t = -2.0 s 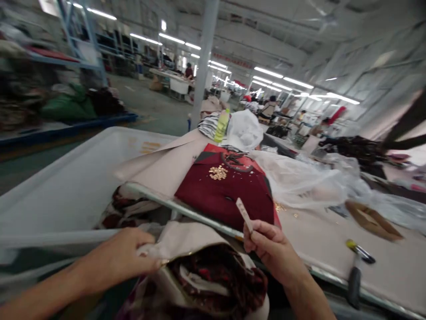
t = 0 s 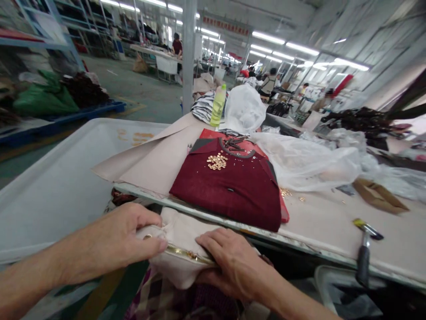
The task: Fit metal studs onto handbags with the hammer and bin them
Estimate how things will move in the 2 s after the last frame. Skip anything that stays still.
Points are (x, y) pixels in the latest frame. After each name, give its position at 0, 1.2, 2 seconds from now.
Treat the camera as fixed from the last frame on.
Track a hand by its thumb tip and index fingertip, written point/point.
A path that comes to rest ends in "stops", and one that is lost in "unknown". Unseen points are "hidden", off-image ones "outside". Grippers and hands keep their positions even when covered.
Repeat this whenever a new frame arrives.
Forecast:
beige handbag with gold zipper: (181, 249) (195, 206) (198, 213)
left hand: (163, 243)/(143, 255) (189, 194)/(198, 191) (183, 200)/(197, 201)
right hand: (196, 285)/(195, 247) (213, 201)/(204, 198) (220, 214)/(204, 200)

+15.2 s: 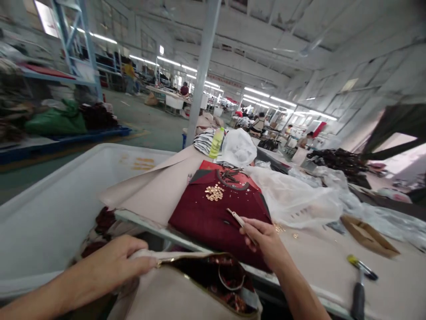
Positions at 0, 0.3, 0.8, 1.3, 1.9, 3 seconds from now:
beige handbag with patterned brown lining: (190, 289) outside outside outside outside outside
small beige leather pull strip: (242, 225) (180, 262) (169, 274) (169, 274) (204, 275) hidden
left hand: (158, 257)/(139, 269) (163, 253)/(131, 274) (159, 268)/(134, 284) (157, 270)/(132, 284) (142, 260)/(118, 276) (146, 273)/(120, 286)
right hand: (243, 224)/(238, 220) (194, 262)/(195, 261) (175, 274)/(172, 266) (175, 277)/(176, 271) (210, 273)/(205, 277) (212, 278)/(210, 290)

